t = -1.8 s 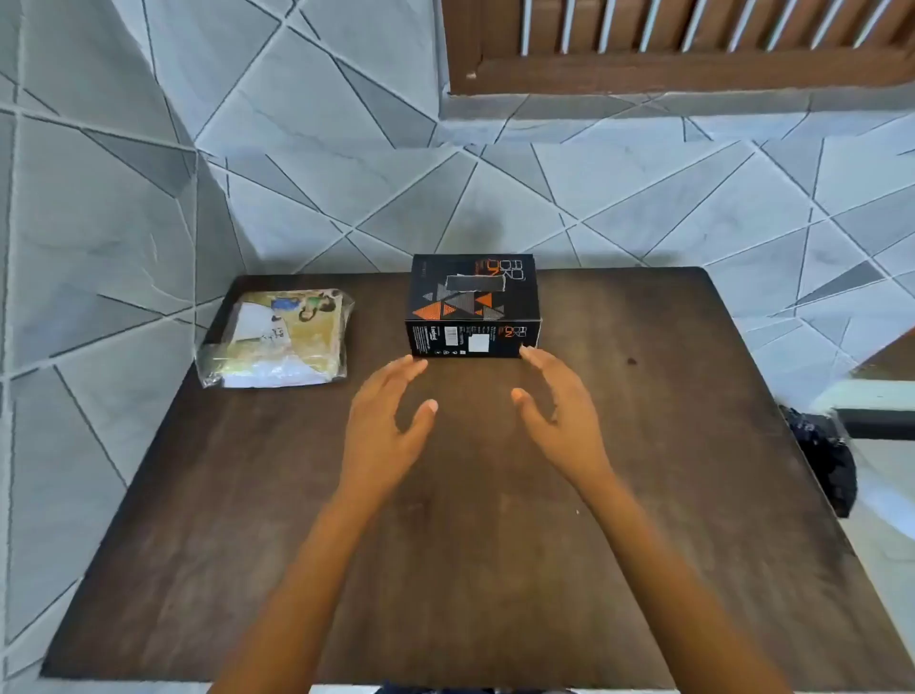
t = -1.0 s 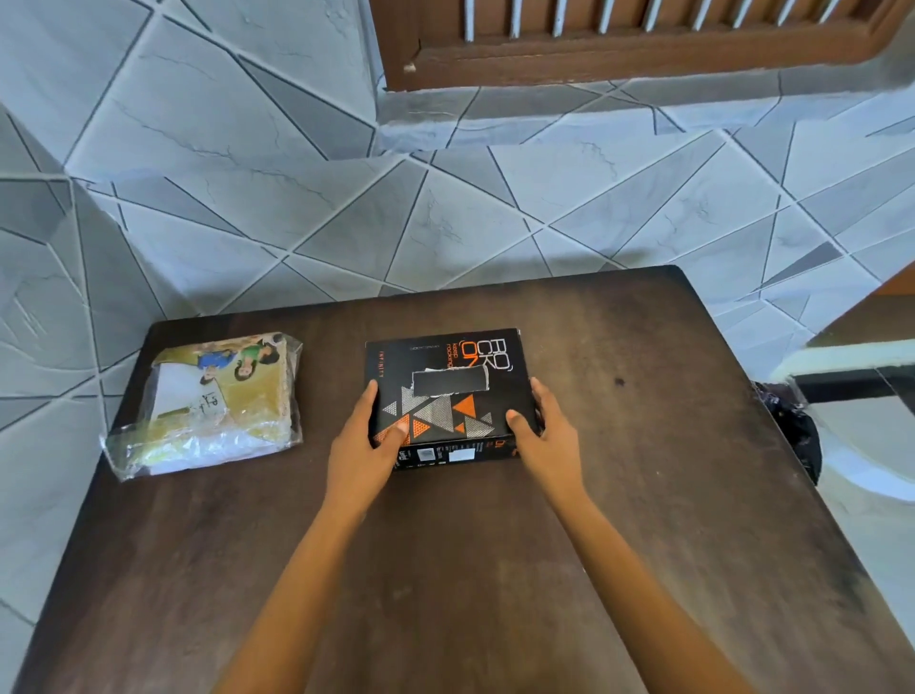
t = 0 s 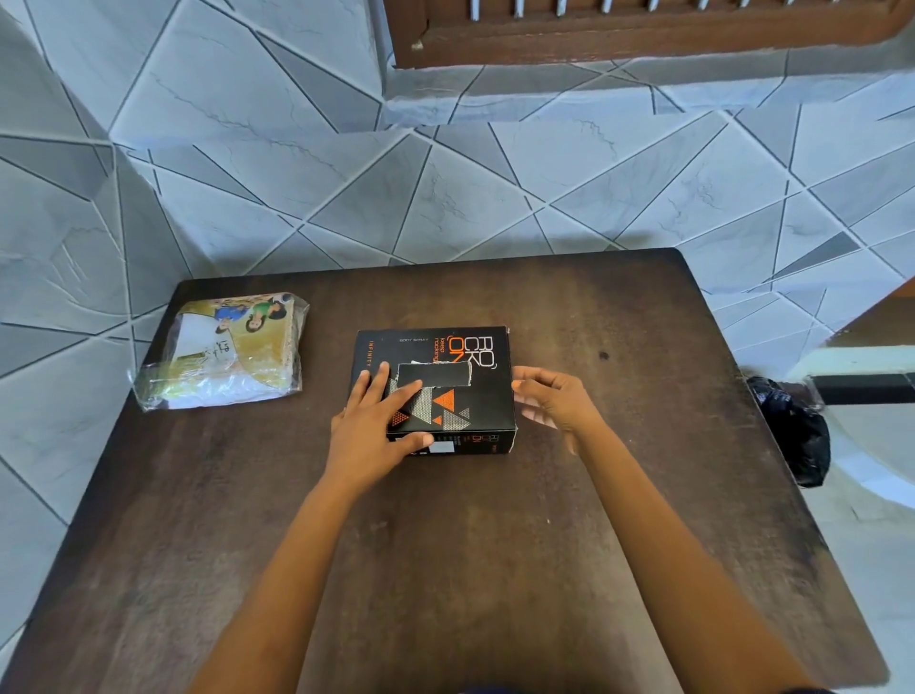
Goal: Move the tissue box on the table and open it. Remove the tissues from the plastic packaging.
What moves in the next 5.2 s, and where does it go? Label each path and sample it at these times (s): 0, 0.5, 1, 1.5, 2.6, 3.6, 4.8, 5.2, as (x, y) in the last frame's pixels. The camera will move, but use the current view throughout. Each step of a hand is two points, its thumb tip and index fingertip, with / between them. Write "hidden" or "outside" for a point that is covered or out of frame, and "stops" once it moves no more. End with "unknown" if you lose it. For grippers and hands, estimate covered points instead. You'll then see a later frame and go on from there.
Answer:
black cardboard tissue box with orange triangles: (436, 388) (435, 388) (435, 389) (436, 386) (449, 351) stops
clear plastic packaging with yellow print: (223, 351) (223, 351) (223, 351) (223, 351) (223, 351) (222, 451) (436, 575) (412, 574)
stack of white tissues with orange border: (229, 355) (229, 355) (229, 355) (229, 355) (229, 355) (225, 455) (433, 573) (413, 574)
left hand: (429, 431)/(415, 374) (430, 431)/(416, 373) (430, 432)/(416, 375) (431, 427)/(415, 370) (170, 387)/(161, 371) (179, 484)/(168, 459) (375, 571)/(377, 514) (360, 594)/(355, 563)
right hand: (514, 384)/(508, 375) (514, 386)/(506, 376) (545, 383)/(533, 332) (566, 401)/(573, 352) (300, 382)/(299, 341) (270, 485)/(295, 439) (458, 599)/(505, 539) (450, 561)/(444, 491)

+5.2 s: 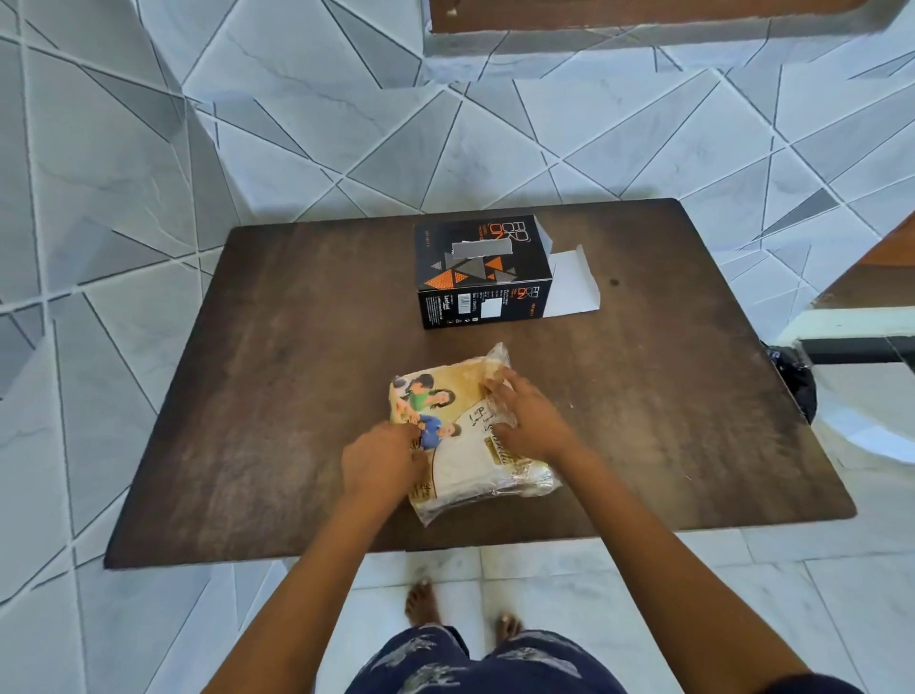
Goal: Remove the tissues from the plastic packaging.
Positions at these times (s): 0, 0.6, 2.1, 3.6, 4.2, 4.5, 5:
clear plastic packaging with yellow print: (463, 434) (463, 428) (469, 423) (477, 413) (479, 410) (474, 405) (474, 403)
stack of white tissues with orange border: (463, 435) (460, 432) (465, 428) (456, 416) stops
left hand: (423, 443)/(415, 427) (451, 440)/(451, 394) (459, 428)/(466, 405) (448, 425)/(449, 392) (461, 400)/(467, 388) (548, 411)/(544, 396) (546, 410)/(548, 408)
right hand: (494, 425)/(486, 374) (496, 421)/(502, 421) (540, 389)/(526, 392) (566, 414)/(565, 419) (576, 410)/(578, 404) (564, 427)/(559, 421) (561, 416)/(560, 411)

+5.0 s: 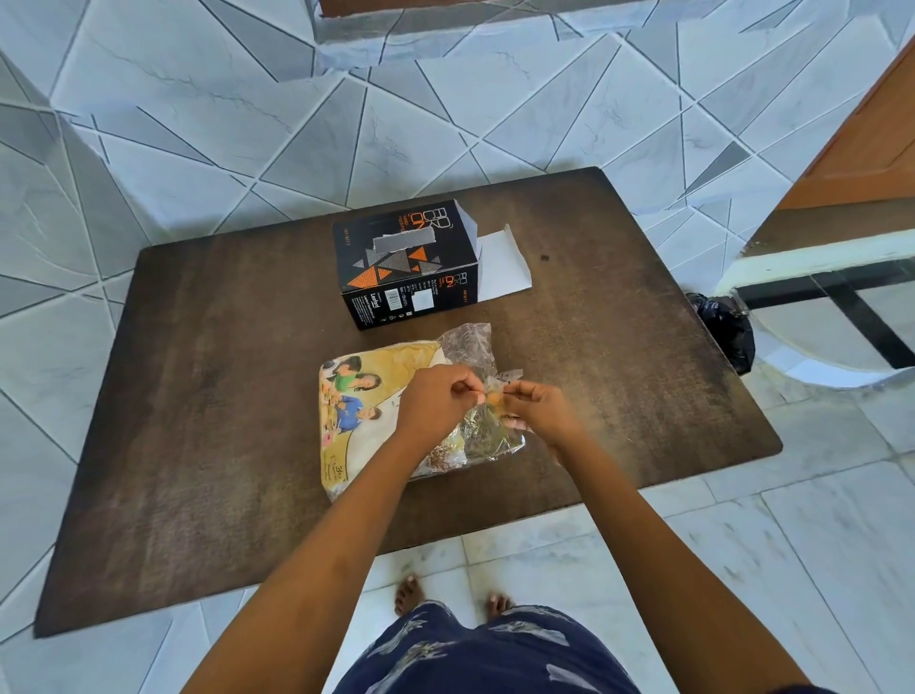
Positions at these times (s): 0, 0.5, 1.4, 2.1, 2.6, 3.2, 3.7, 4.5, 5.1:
clear plastic packaging with yellow print: (410, 401) (408, 398) (424, 399) (430, 402) (425, 409) (420, 408) (421, 410) (355, 413) (259, 411)
stack of white tissues with orange border: (389, 415) (389, 415) (389, 415) (404, 410) (406, 417) (407, 412) (406, 412) (414, 400) (411, 362)
left hand: (482, 396)/(483, 394) (477, 394)/(479, 391) (485, 367)/(468, 370) (478, 401)/(473, 379) (370, 394)/(368, 378) (364, 425)/(340, 389) (331, 421)/(331, 419) (291, 407)/(285, 426) (196, 432)/(172, 455)
right hand: (499, 400)/(496, 395) (494, 392)/(488, 381) (518, 380)/(528, 350) (563, 389)/(571, 384) (510, 367)/(499, 381) (430, 379)/(450, 389) (430, 392)/(440, 399) (435, 394)/(441, 395) (432, 360)/(439, 351)

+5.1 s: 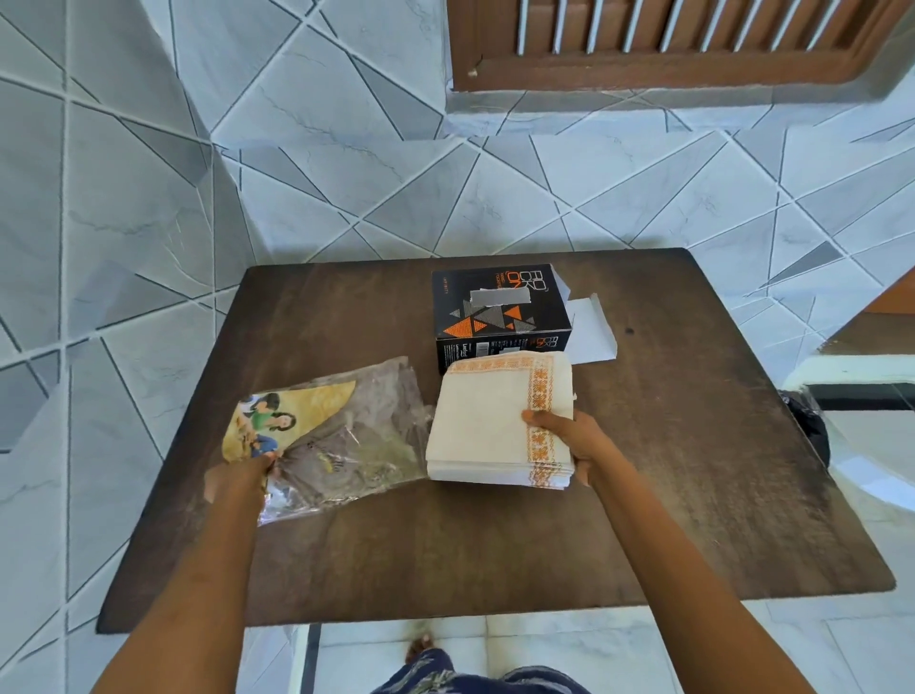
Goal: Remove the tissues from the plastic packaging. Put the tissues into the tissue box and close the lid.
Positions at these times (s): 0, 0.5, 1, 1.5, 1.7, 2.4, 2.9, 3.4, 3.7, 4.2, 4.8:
black cardboard tissue box with orange triangles: (500, 313) (500, 313) (500, 313) (500, 313) (500, 313) (500, 313) (500, 313) (500, 313) (499, 312) (537, 333) (559, 362)
clear plastic packaging with yellow print: (332, 438) (298, 415) (268, 422) stops
stack of white tissues with orange border: (502, 419) (461, 410) (481, 433) (484, 446) (512, 446) (500, 418) (359, 423) (369, 444) (383, 443) stops
left hand: (277, 450)/(249, 467) (244, 414)/(185, 402) (436, 408)/(443, 414) (446, 428)/(430, 397) (468, 422)/(451, 398) (448, 384)/(433, 373) (309, 413)/(311, 416) (324, 404)/(306, 395) (444, 320)/(428, 312) (467, 324)/(487, 300) (586, 427)/(533, 362)
right hand: (521, 420)/(525, 411) (482, 407)/(485, 399) (502, 427)/(500, 411) (512, 431)/(508, 428) (533, 432)/(526, 418) (526, 399)/(514, 390) (392, 405)/(398, 400) (434, 408)/(450, 407) (561, 329)/(584, 327) (579, 371)/(587, 365) (625, 403)/(621, 377)

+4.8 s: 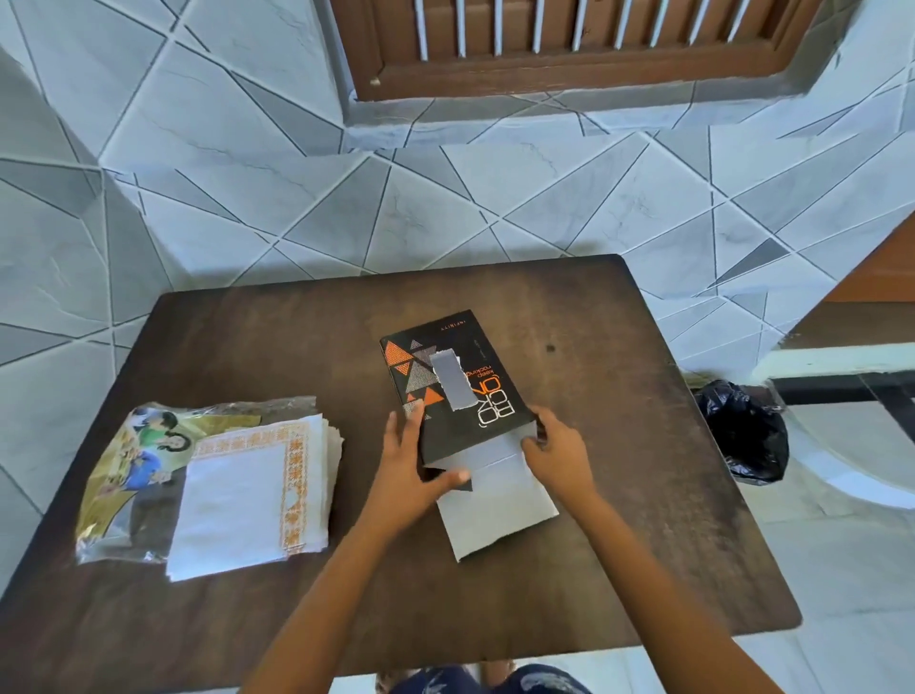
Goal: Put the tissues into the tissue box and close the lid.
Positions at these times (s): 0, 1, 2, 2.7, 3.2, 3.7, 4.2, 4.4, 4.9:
black cardboard tissue box with orange triangles: (457, 393) (407, 412) (413, 415) (412, 410) (393, 418) stops
stack of white tissues with orange border: (253, 495) (253, 495) (253, 495) (253, 495) (233, 510) (286, 489) (271, 488) (244, 475) (250, 489)
left hand: (471, 470)/(422, 399) (301, 358)/(326, 348) (372, 435)/(362, 350) (364, 429)/(334, 370) (166, 464)/(160, 445) (214, 486)/(208, 488) (178, 504)/(199, 468) (132, 500)/(160, 456) (161, 501)/(177, 467)
right hand: (525, 437)/(524, 407) (488, 358)/(490, 378) (450, 450)/(477, 352) (459, 415)/(494, 354) (185, 494)/(201, 447) (288, 475)/(326, 469) (254, 487)/(288, 453) (234, 466)/(282, 430) (244, 475)/(264, 464)

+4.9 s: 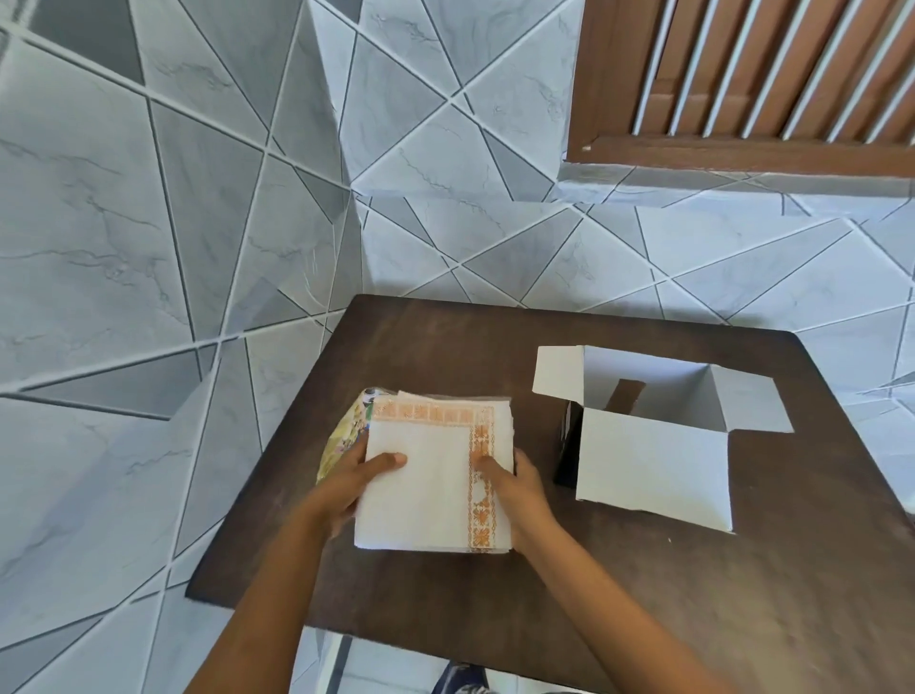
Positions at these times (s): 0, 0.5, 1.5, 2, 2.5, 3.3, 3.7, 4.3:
stack of white tissues with orange border: (436, 472) (430, 464) (401, 436) (501, 285) (713, 286) (668, 320) (663, 316) (644, 335)
left hand: (409, 456)/(405, 434) (401, 439)/(400, 423) (365, 429)/(378, 400) (448, 278)/(463, 261) (633, 289)/(629, 243) (616, 342)/(601, 306) (610, 333)/(596, 294) (581, 341)/(594, 323)
right hand: (474, 452)/(481, 448) (456, 455)/(515, 415) (471, 409)/(443, 423) (632, 271)/(551, 290) (708, 343)/(723, 293) (695, 363)/(707, 348) (673, 369)/(689, 335) (685, 390)/(697, 392)

